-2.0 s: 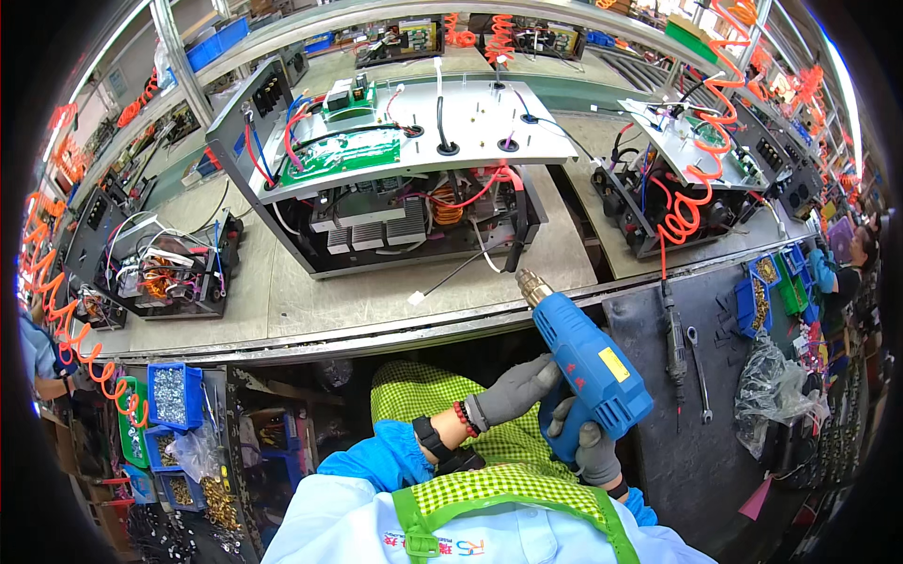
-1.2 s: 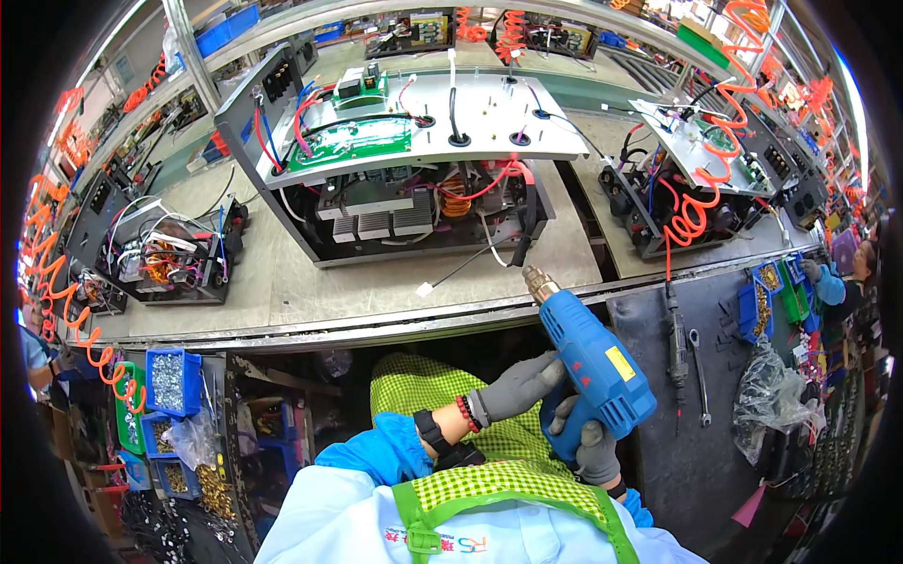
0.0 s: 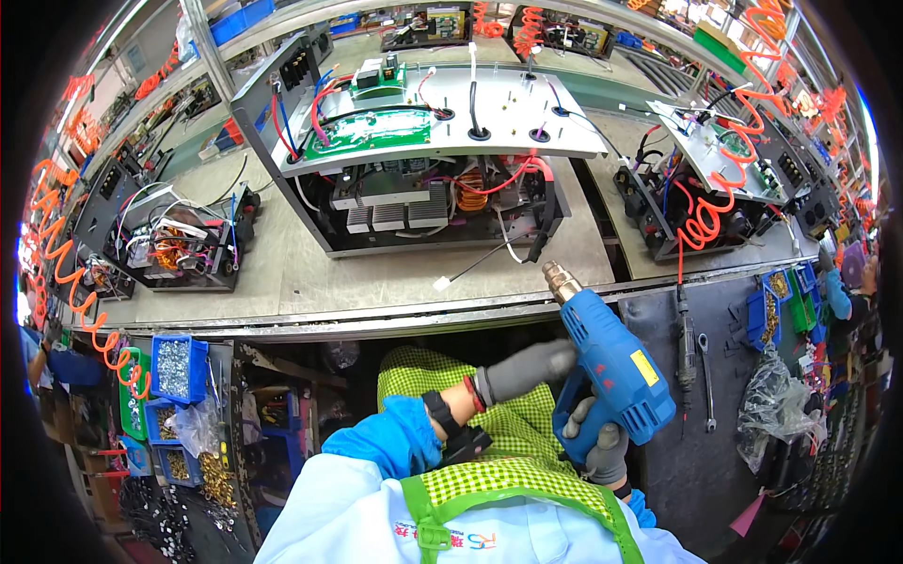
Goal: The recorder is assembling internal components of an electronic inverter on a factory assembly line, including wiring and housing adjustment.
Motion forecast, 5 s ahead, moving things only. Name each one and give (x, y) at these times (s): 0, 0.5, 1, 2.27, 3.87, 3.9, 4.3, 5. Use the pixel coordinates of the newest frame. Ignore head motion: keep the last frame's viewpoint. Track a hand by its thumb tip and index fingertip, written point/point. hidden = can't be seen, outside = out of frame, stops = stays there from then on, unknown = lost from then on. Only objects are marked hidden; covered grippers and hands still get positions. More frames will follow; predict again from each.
blue heat gun: (614, 364) (618, 356) (617, 352) (710, 384) (745, 437) stops
red cable with black sleeve: (547, 211) (547, 208) (548, 209) hidden (567, 179) (567, 177) (579, 172) (561, 180)
left hand: (568, 349)/(585, 348) (523, 265)/(541, 264) (529, 268)/(537, 269) (454, 284)/(464, 278) (532, 166)/(541, 154) (532, 165)/(542, 155) (537, 172)/(548, 157) (532, 168)/(536, 128)
right hand: (614, 429)/(584, 408) (621, 423)/(591, 401) (619, 419)/(590, 400) (694, 445)/(671, 418) (572, 200)/(552, 209) (573, 196)/(558, 208) (564, 162)/(554, 153) (567, 173)/(547, 171)

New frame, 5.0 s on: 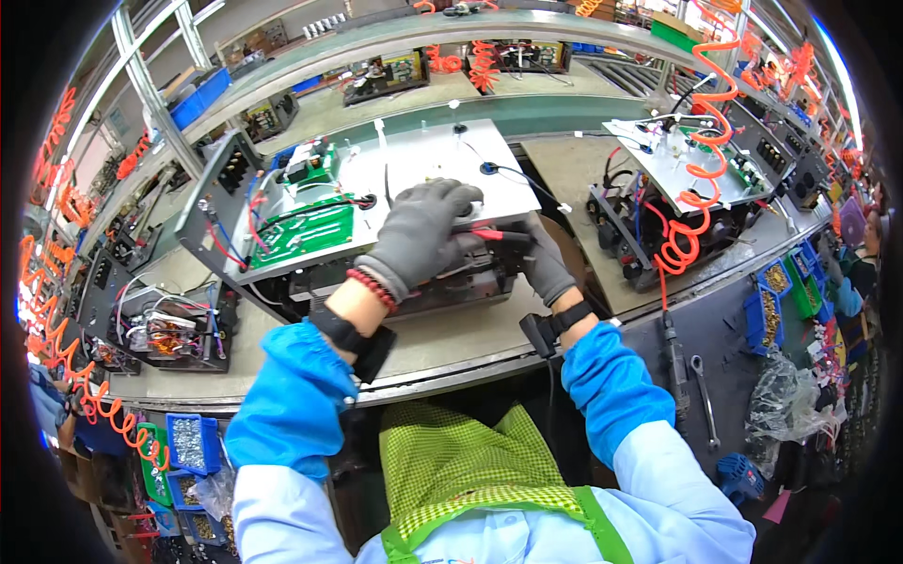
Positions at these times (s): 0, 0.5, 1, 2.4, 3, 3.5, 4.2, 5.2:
left hand: (473, 238)/(470, 194) (447, 236)/(445, 189) (445, 215)/(447, 194) (444, 236)/(439, 192) (439, 191)/(433, 191) (457, 254)/(434, 181) (444, 227)/(443, 197) (415, 247)/(415, 204)
right hand: (523, 223)/(502, 223) (497, 233)/(494, 224) (469, 244)/(466, 226) (461, 234)/(457, 237) (485, 246)/(502, 228) (494, 239)/(488, 219) (491, 219)/(479, 195) (477, 205)/(463, 202)

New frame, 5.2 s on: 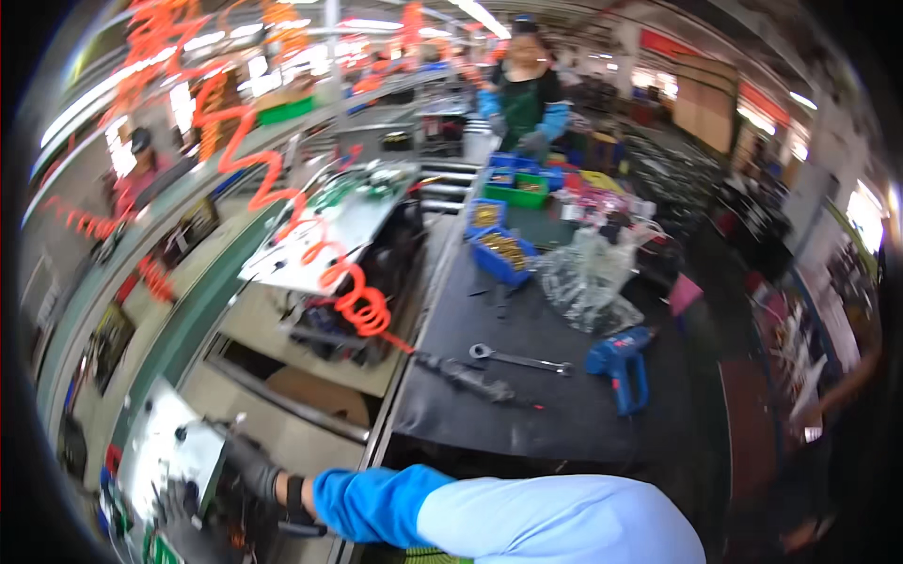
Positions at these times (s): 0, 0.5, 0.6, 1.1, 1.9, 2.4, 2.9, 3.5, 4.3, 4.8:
inverter chassis with silver top plate: (176, 479) (176, 479) (176, 479) (176, 479) (191, 462) (189, 531) (189, 539) stops
left hand: (213, 505)/(183, 478) (208, 504)/(185, 480) (209, 501)/(187, 478) outside (237, 558)/(246, 557) unknown
right hand: (218, 432)/(210, 436) (225, 464)/(212, 442) (222, 453)/(212, 435) (254, 383)/(253, 380) (273, 378)/(266, 368) outside/(329, 540) (605, 520)/(607, 519) (596, 535)/(596, 531) (597, 523)/(596, 519) (397, 459)/(392, 439)

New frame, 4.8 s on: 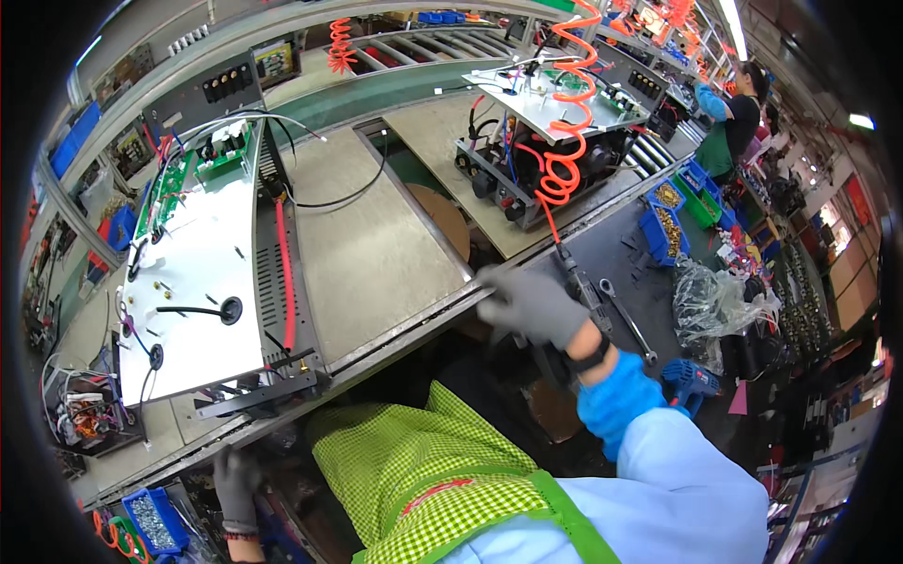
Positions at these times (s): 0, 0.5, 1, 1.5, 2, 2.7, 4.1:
inverter chassis with silver top plate: (209, 261) (211, 265) (206, 257) (196, 248) (224, 243) (272, 220) (272, 220)
inverter chassis with silver top plate: (557, 130) (557, 130) (554, 134) (593, 126) (605, 121) stops
gray pneumatic screwdriver: (578, 279) (602, 306) hidden hidden hidden hidden (617, 330)
beige pallet board: (487, 190) (487, 190) (487, 177) (520, 158) (564, 156) stops
left hand: (253, 467)/(248, 457) (224, 401)/(217, 391) (195, 418)/(195, 412) (202, 411)/(199, 398) (251, 390)/(244, 387) (175, 385)/(163, 367) (332, 134)/(333, 133)
right hand: (493, 317)/(497, 298) (597, 316)/(593, 277) (467, 226)/(466, 202) (498, 188)/(500, 184) (327, 165)/(331, 165) (414, 337)/(394, 314) (353, 193)/(345, 191)

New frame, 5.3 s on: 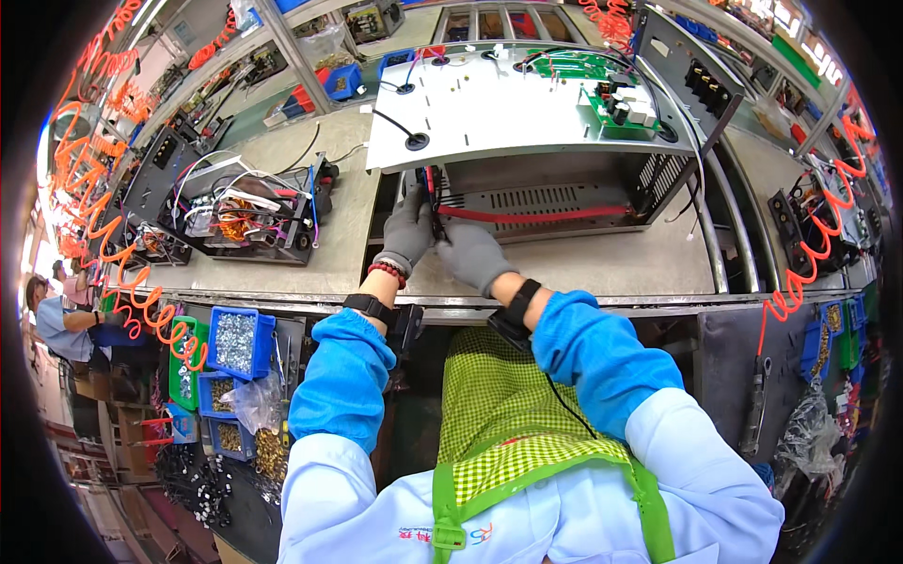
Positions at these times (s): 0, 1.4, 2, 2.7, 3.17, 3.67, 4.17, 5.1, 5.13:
left hand: (426, 208)/(415, 186) (457, 204)/(464, 204) (455, 194)/(460, 203) (439, 208)/(434, 211) (467, 207)/(460, 207) (363, 399)/(359, 375) (272, 464)/(267, 456) stops
right hand: (438, 241)/(451, 240) (448, 229)/(453, 223) (459, 257)/(460, 240) (468, 252)/(475, 239) (504, 247)/(507, 238) (516, 243)/(517, 229) (518, 235)/(523, 228) stops

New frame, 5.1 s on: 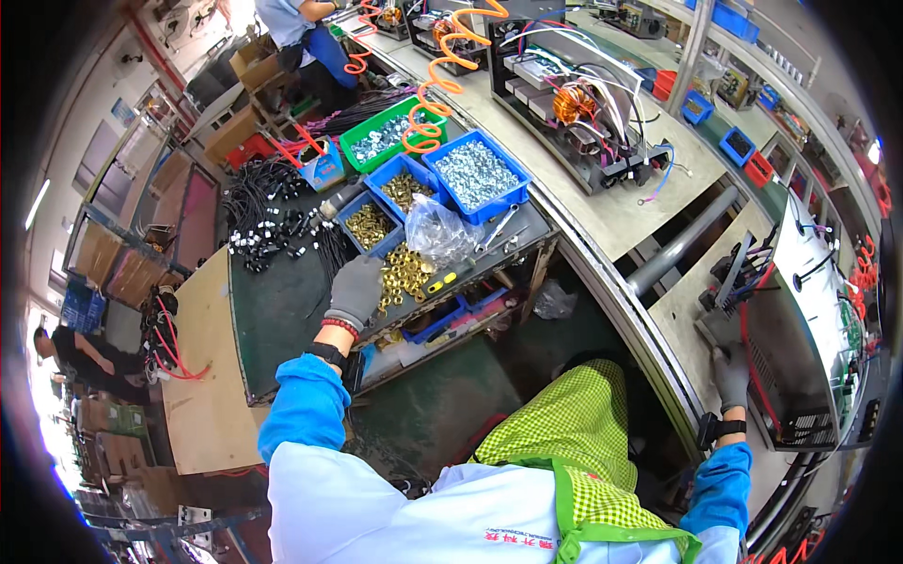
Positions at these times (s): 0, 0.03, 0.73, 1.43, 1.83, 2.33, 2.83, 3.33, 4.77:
left hand: (377, 275)/(378, 271) (377, 275)/(377, 271) (679, 333)/(688, 328) (725, 357)/(728, 354) (734, 312)/(735, 299) (744, 296)/(742, 296) (746, 303)/(740, 299) (742, 305)/(738, 301) (751, 311)/(745, 308)
right hand: (718, 353)/(724, 351) (718, 353)/(724, 351) (686, 338)/(691, 316) (725, 375)/(735, 361) (724, 342)/(729, 334) (712, 321)/(712, 318) (709, 321)/(710, 312) (708, 319)/(706, 318) (717, 327)/(714, 324)

